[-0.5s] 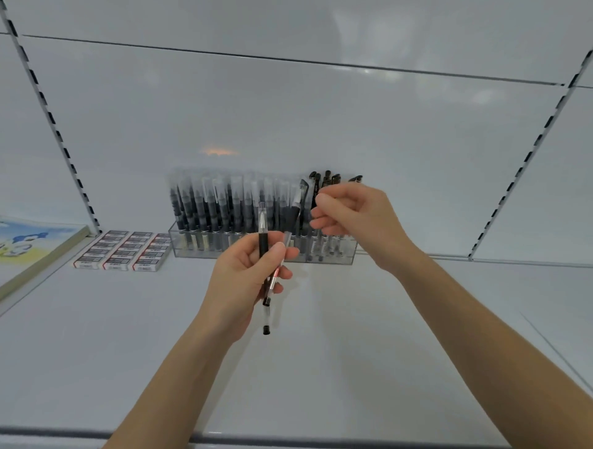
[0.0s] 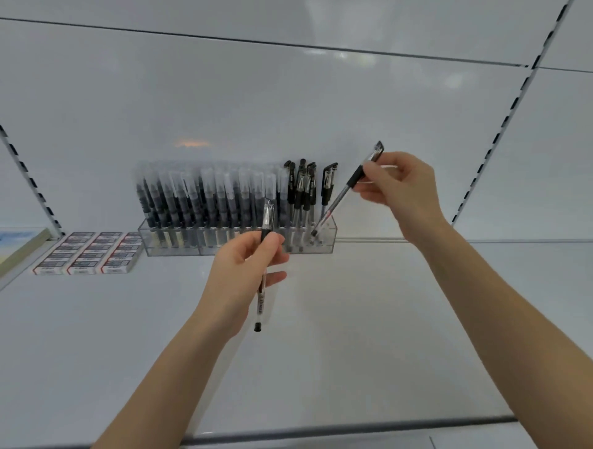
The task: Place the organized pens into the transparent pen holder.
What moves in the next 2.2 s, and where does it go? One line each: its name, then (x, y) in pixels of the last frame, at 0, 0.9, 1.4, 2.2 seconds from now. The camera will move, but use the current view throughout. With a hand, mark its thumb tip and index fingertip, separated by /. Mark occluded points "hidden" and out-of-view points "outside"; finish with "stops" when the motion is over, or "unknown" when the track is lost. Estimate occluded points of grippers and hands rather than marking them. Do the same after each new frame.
black capped gel pen: (347, 189) (325, 210) (356, 199) (356, 199)
black capped gel pen: (263, 266) (304, 259) (332, 258) (333, 203)
left hand: (276, 234)/(288, 243) (302, 225)/(304, 217) (338, 231)/(332, 230) (329, 298)/(305, 272)
right hand: (366, 163)/(369, 163) (320, 185)/(323, 192) (335, 207)/(339, 206) (334, 168)/(333, 172)

